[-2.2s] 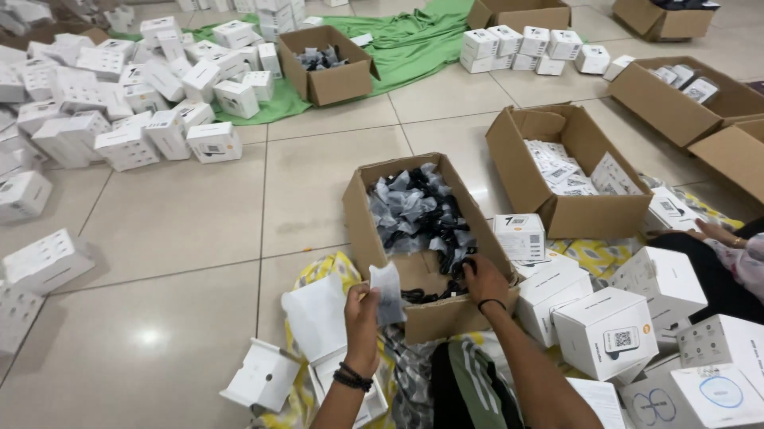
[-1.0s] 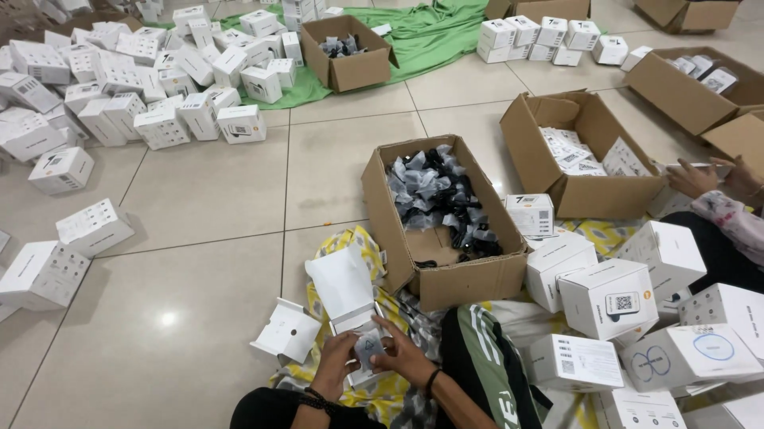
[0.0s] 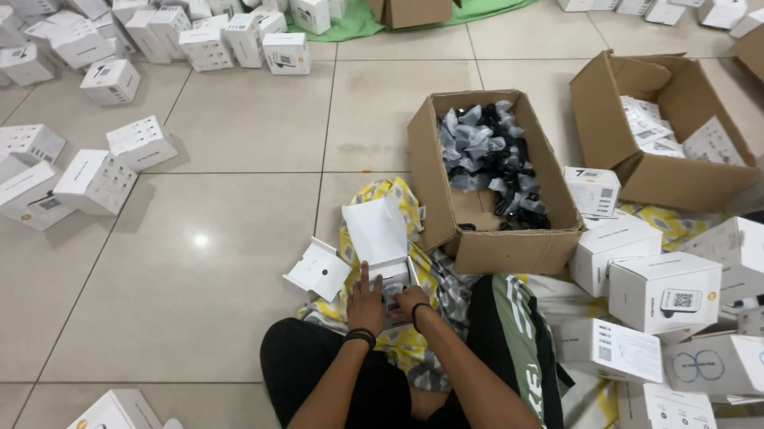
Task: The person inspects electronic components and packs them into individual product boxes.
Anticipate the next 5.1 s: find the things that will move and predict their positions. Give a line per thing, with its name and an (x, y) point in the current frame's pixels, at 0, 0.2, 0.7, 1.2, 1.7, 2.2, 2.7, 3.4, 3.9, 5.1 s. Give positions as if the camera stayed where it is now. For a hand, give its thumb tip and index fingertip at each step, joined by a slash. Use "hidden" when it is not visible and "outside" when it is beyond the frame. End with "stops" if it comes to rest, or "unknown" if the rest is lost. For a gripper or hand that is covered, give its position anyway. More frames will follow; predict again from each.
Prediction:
white cardboard insert: (319, 271) (319, 271) (319, 271) (319, 271) (319, 271) (319, 271) (321, 265) (400, 290) (397, 291) (390, 285)
left hand: (376, 304)/(378, 276) (378, 308)/(376, 276) (378, 309)/(374, 278) (378, 313)/(371, 276) (380, 306)/(374, 277) (349, 307)/(325, 287) (319, 301)/(297, 281) (376, 311)/(376, 290) (392, 305)/(378, 285) (395, 298)/(405, 277)
right hand: (393, 293)/(395, 298) (389, 285)/(390, 290) (391, 284)/(391, 292) (391, 283)/(391, 285) (394, 288)/(399, 283) (381, 284)/(381, 267) (340, 262)/(342, 242) (423, 290)/(424, 274) (422, 291)/(423, 275) (415, 319)/(422, 301)

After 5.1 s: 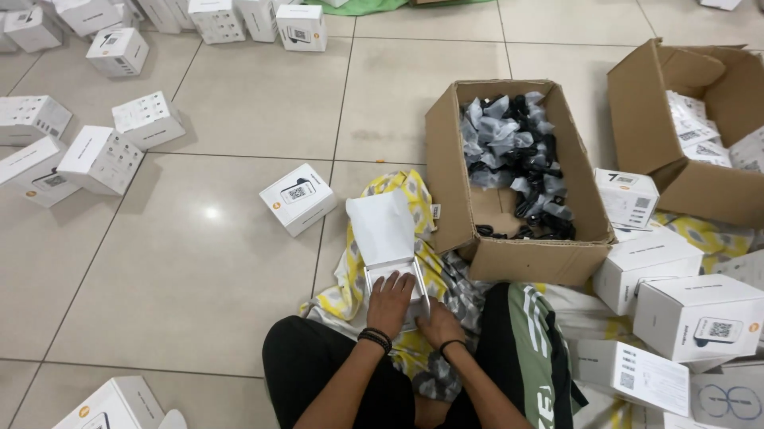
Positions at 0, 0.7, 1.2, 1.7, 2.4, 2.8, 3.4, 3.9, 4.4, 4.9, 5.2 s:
white product box: (396, 290) (394, 287) (398, 283) (401, 284) (404, 291) (403, 295) (410, 294) (416, 297) (417, 298) (419, 310) (560, 295)
left hand: (400, 298)/(411, 276) (417, 311)/(408, 271) (356, 243)/(359, 241) (357, 253)/(370, 250) (372, 261)/(382, 252) (390, 297)/(366, 272) (368, 282)/(372, 269) (374, 283)/(381, 268) (387, 285)/(396, 279) (402, 327)/(383, 288) (536, 339)/(523, 283)
right hand: (419, 320)/(428, 301) (417, 317)/(428, 298) (418, 222)/(415, 227) (441, 236)/(415, 244) (431, 253)/(416, 250) (424, 290)/(427, 272) (456, 278)/(438, 273) (455, 282)/(443, 274) (454, 294)/(446, 285) (436, 312)/(442, 283) (598, 315)/(605, 306)

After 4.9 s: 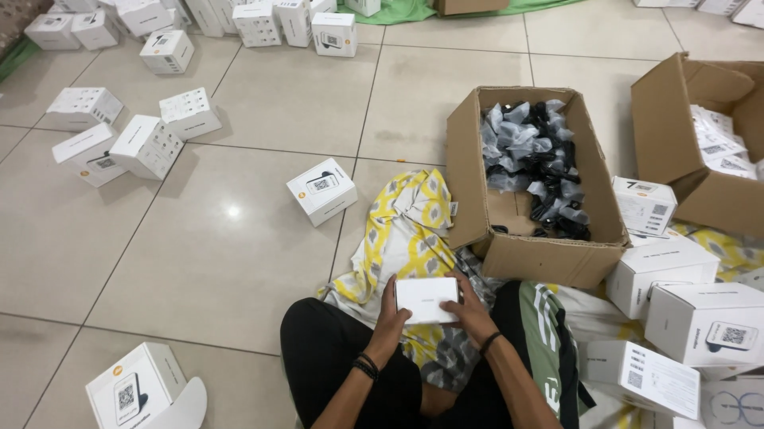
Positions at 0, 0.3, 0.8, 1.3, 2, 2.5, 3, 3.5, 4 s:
white product box: (426, 299) (563, 286) outside hidden hidden hidden hidden hidden hidden
white product box: (136, 390) (136, 390) (136, 390) (136, 390) (122, 399) (311, 264) (408, 264) (409, 267) (406, 276)
left hand: (409, 312)/(393, 275) (534, 322)/(525, 270) (633, 355)/(639, 318) (315, 297)/(310, 280) (175, 393)/(107, 421) (326, 316)/(280, 289) (400, 325)/(397, 284) (395, 313)/(404, 291) (382, 231)/(386, 225)
right hand: (442, 300)/(449, 275) (598, 307)/(606, 300) (763, 367)/outside (339, 291)/(336, 281) (236, 394)/(234, 385) (339, 283)/(353, 251) (447, 270)/(447, 269) (410, 318)/(414, 291) (419, 313)/(411, 298)

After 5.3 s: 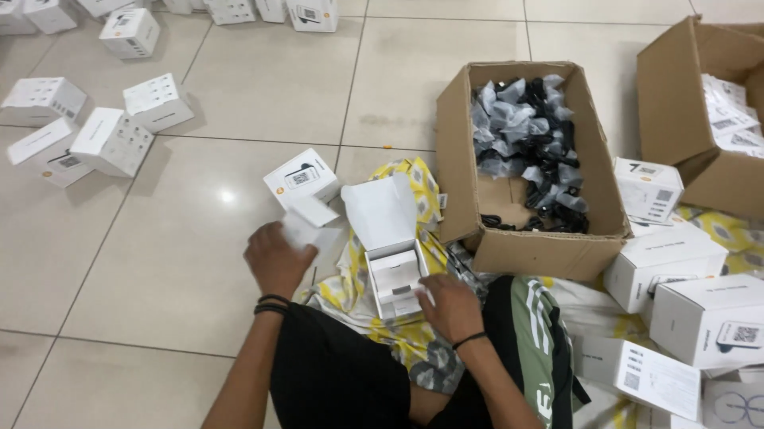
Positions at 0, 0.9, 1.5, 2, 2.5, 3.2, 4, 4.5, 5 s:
white product box: (398, 281) (398, 281) (398, 281) (398, 281) (398, 281) (398, 265) (401, 264) (402, 277) (402, 277)
white cardboard insert: (308, 226) (291, 262) (291, 262) (291, 262) (291, 262) (291, 262) (291, 262) (291, 262) (379, 256)
small translucent plastic pouch: hidden (597, 187) (523, 249) (445, 281) (406, 293) (398, 264) (396, 262) (401, 270) hidden
coiled black cable: hidden hidden (535, 184) (406, 263) hidden hidden hidden (388, 276) hidden
left hand: (310, 247)/(281, 226) (535, 199)/(529, 198) (521, 197)/(515, 189) (390, 271)/(389, 265) (407, 277)/(405, 279) (384, 286)/(377, 253) (383, 294)/(376, 255) (289, 290)/(253, 276) (349, 287)/(335, 262)
right hand: (419, 292)/(423, 284) (605, 206)/(619, 195) (526, 271)/(524, 262) (454, 300)/(449, 296) (413, 322)/(425, 279) (400, 263)/(400, 268) (400, 261)/(403, 258) (328, 270)/(330, 244) (391, 273)/(400, 246)

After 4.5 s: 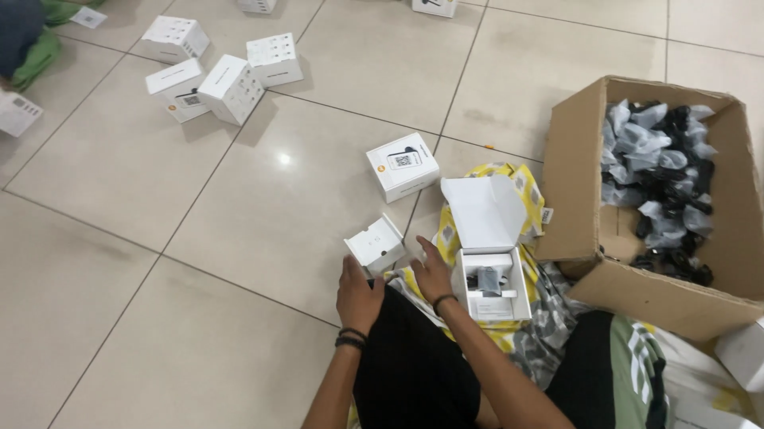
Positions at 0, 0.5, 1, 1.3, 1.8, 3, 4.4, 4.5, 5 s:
white product box: (493, 286) (493, 286) (493, 286) (494, 280) (492, 281) (486, 271) (489, 298) (492, 293) (509, 307)
white cardboard insert: (376, 244) (471, 260) (492, 279) (486, 279) (485, 278) (488, 271) hidden hidden hidden
left hand: (380, 273)/(348, 250) (449, 287)/(438, 258) (478, 297)/(473, 275) (475, 295)/(466, 275) (482, 299)/(479, 279) (498, 270)/(499, 245) (466, 289)/(458, 278) (460, 284)/(462, 278) (479, 276)/(471, 267)
right hand: (413, 261)/(419, 236) (494, 284)/(509, 258) (529, 298)/(535, 277) (524, 297)/(527, 279) (522, 301)/(527, 289) (508, 305)/(519, 283) (525, 294)/(515, 286) (541, 298)/(523, 288) (568, 301)/(542, 283)

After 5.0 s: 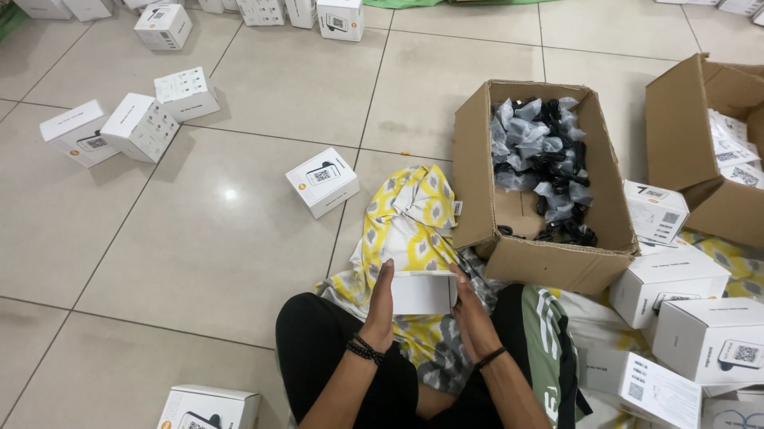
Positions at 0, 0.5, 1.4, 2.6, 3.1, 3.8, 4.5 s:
white product box: (423, 292) (424, 281) outside hidden hidden hidden hidden
white product box: (209, 410) (209, 410) hidden (256, 307) (405, 268) (409, 270) (413, 280)
left hand: (390, 267)/(389, 262) (407, 287)/(389, 269) (635, 378)/(645, 338) (235, 352)/(223, 333) (394, 290)/(375, 275) (409, 330)/(404, 293) (391, 258)/(360, 223)
right hand: (463, 275)/(450, 266) (446, 291)/(461, 264) (723, 378)/(733, 370) (306, 334)/(311, 294) (414, 292)/(417, 298) (416, 318)/(424, 299) (415, 322)/(411, 297)

